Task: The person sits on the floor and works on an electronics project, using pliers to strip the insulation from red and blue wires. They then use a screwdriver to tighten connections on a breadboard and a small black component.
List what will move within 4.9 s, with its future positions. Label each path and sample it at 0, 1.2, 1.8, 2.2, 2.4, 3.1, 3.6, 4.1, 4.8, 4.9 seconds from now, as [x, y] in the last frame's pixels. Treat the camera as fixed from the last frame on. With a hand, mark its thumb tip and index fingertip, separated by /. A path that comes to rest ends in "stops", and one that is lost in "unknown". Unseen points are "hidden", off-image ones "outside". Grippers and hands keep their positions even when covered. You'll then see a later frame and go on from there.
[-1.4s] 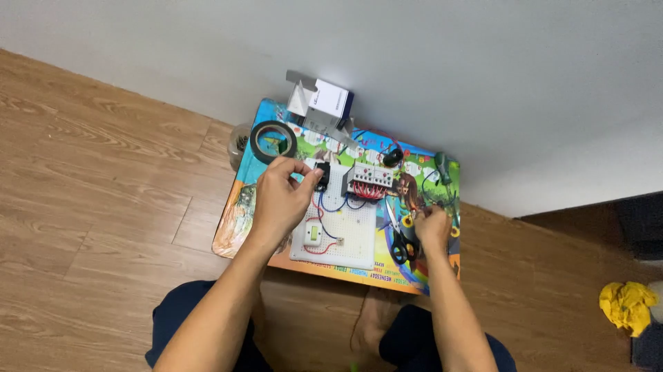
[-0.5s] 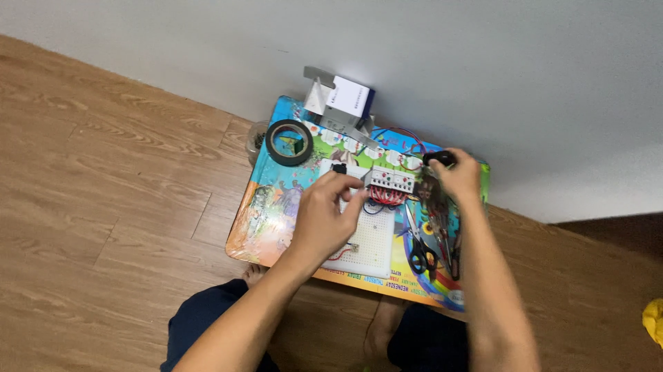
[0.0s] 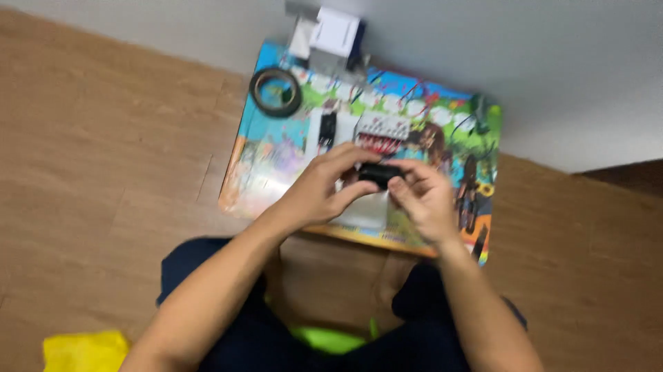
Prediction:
black lamp socket body: [375, 174] [371, 179] [365, 178] [367, 180] [361, 179] [336, 166] [320, 160] [337, 171] [353, 191] [345, 179]
black lamp socket cap: [395, 176] [389, 181] [386, 182] [386, 186] [383, 181] [403, 188] stops
short red wire: hidden hidden hidden hidden hidden hidden [415, 93] [469, 69] [374, 171] [381, 163]
left hand: [378, 186]/[383, 159] [366, 162]/[373, 158] [365, 156]/[372, 167] [364, 152]/[370, 173] [361, 149]/[365, 171] [333, 140]/[359, 154] [331, 133]/[342, 148] [355, 160]/[361, 145] [374, 166]/[379, 170] [361, 153]/[364, 158]
right hand: [392, 178]/[389, 165] [369, 192]/[397, 146] [364, 191]/[386, 158] [356, 203]/[402, 148] [372, 187]/[383, 165] [400, 201]/[404, 184] [416, 110]/[423, 105] [494, 59]/[497, 66] [430, 187]/[432, 181] [445, 186]/[448, 171]

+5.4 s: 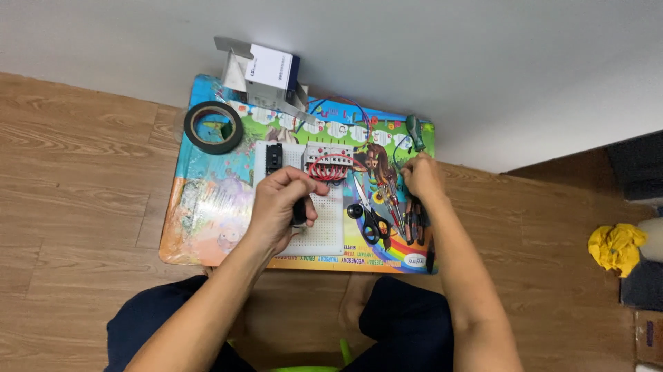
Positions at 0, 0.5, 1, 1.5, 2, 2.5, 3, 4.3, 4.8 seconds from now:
black lamp socket body: [299, 212] [305, 226] [314, 225] [312, 236] [311, 247] [316, 231] [316, 236] [304, 268] [304, 268]
short red wire: [329, 158] [321, 175] [365, 190] [371, 226] [346, 205] [297, 196] [288, 192] [343, 298] [343, 303]
short blue wire: [397, 151] [421, 143] [372, 210] [389, 212] [350, 246] [365, 226] [377, 205] [362, 201] [362, 201]
left hand: [313, 184]/[311, 186] [329, 197]/[332, 188] [345, 220]/[353, 215] [346, 233]/[366, 234] [334, 217]/[351, 206] [351, 226]/[352, 220] [347, 228]/[353, 227] [341, 253]/[344, 261] [341, 253]/[344, 263]
right hand: [401, 172]/[404, 171] [407, 181]/[407, 186] [351, 224]/[346, 221] [380, 216]/[363, 208] [343, 253]/[338, 257] [355, 227]/[353, 220] [373, 192]/[376, 183] [356, 248]/[354, 252] [356, 249]/[356, 242]

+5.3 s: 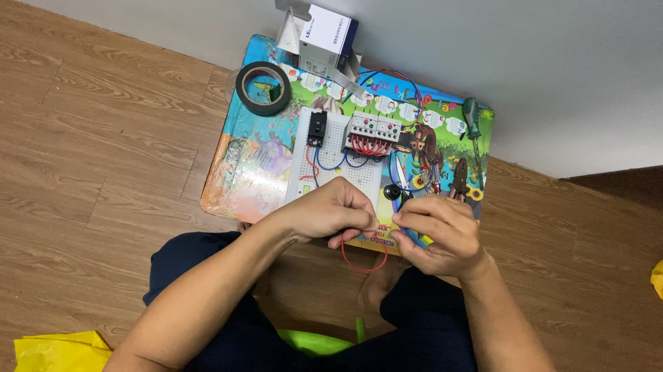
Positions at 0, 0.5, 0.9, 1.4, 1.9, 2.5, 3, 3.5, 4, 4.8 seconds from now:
black lamp socket body: [335, 211] [340, 189] [341, 191] hidden hidden hidden hidden hidden hidden hidden
short red wire: [365, 271] [378, 191] [376, 196] [367, 204] [367, 317] [347, 339] [356, 321] hidden hidden [371, 295]
rusty pliers with orange-black handles: [459, 181] [459, 181] [442, 194] [397, 220] [133, 370] [128, 367] [124, 363] [249, 347] [291, 333] outside
left hand: [372, 227]/[373, 238] [369, 199]/[377, 195] [372, 201]/[378, 196] [365, 202]/[375, 202] [372, 235]/[370, 251] [364, 251]/[364, 266] [383, 241]/[379, 250] [388, 246]/[372, 248] [387, 254]/[378, 258] [386, 239]/[379, 247]
right hand: [391, 227]/[394, 224] [470, 194]/[472, 201] [442, 206]/[453, 208] [486, 217]/[498, 224] [504, 253]/[487, 239] [476, 257]/[476, 265] [475, 267]/[485, 272] [473, 301]/[469, 316] [472, 309]/[472, 322] [491, 282]/[500, 271]

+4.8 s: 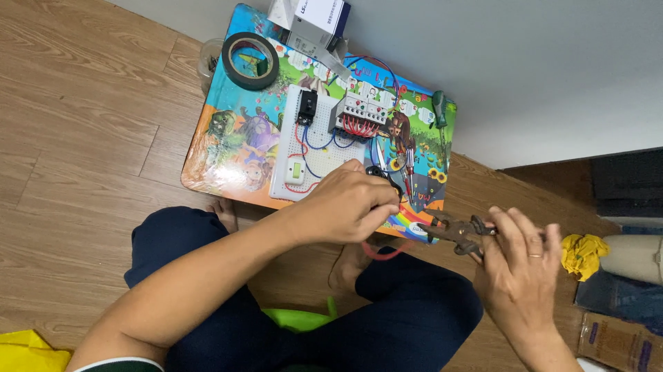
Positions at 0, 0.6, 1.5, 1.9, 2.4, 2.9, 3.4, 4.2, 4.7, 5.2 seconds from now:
short red wire: [379, 256] [351, 277] [396, 216] [399, 201] [402, 181] [389, 158] [364, 226] [365, 202] [322, 172] [296, 182]
rusty pliers with orange-black handles: [464, 234] [446, 231] [446, 237] [443, 239] [445, 243] [445, 240] [440, 253] [452, 238] [438, 255] [447, 247]
left hand: [394, 206]/[384, 214] [390, 208]/[363, 215] [393, 221]/[401, 215] [392, 225]/[385, 223] [392, 207]/[397, 216] [382, 212]/[381, 222] [392, 206]/[391, 218] [377, 200]/[378, 213] [409, 198]/[397, 207] [396, 202]/[398, 200]
right hand: [475, 242]/[482, 233] [470, 227]/[472, 240] [461, 243]/[473, 248] [453, 246]/[472, 250] [459, 252]/[462, 260] [456, 249]/[470, 252] [457, 275]/[449, 284] [463, 251]/[477, 250] [454, 296]/[452, 305] [455, 276]/[469, 288]

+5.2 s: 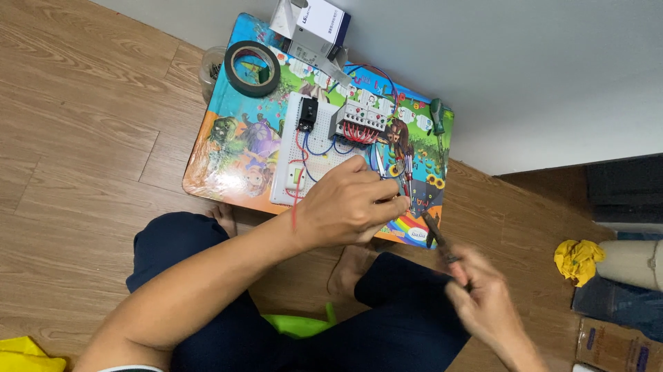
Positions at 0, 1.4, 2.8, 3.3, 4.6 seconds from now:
short red wire: [298, 186] [343, 138] [376, 168] [356, 143] [384, 174]
left hand: [397, 206]/[399, 204] [399, 219]/[407, 220] [403, 231]/[396, 228] [402, 220]/[403, 225] [403, 228]/[395, 228]
right hand: [454, 280]/[468, 292] [456, 283]/[452, 297] [467, 258]/[478, 265] [464, 253]/[471, 250] [480, 251]/[474, 248]

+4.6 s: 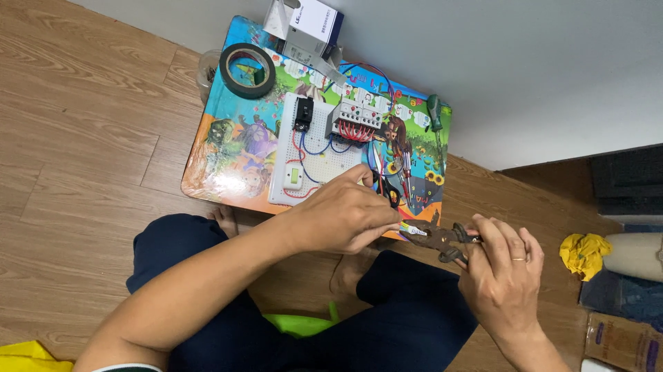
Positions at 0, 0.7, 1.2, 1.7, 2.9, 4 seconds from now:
black lamp socket body: hidden hidden hidden hidden [362, 203] [342, 165]
short red wire: [377, 170] [363, 251] [370, 217] [380, 191] [344, 261] [361, 220]
rusty pliers with orange-black handles: [450, 242] [464, 227] [429, 183] [431, 179] [441, 181] [457, 180]
left hand: [397, 225]/[390, 224] [385, 177]/[395, 185] [370, 166]/[377, 168] [384, 181]/[384, 172] [395, 203]/[399, 208] [352, 141]/[358, 139]
right hand: [476, 245]/[470, 243] [438, 243]/[464, 271] [400, 202]/[389, 198] [387, 199]/[383, 202] [404, 203]/[405, 195] [442, 192]/[423, 196]

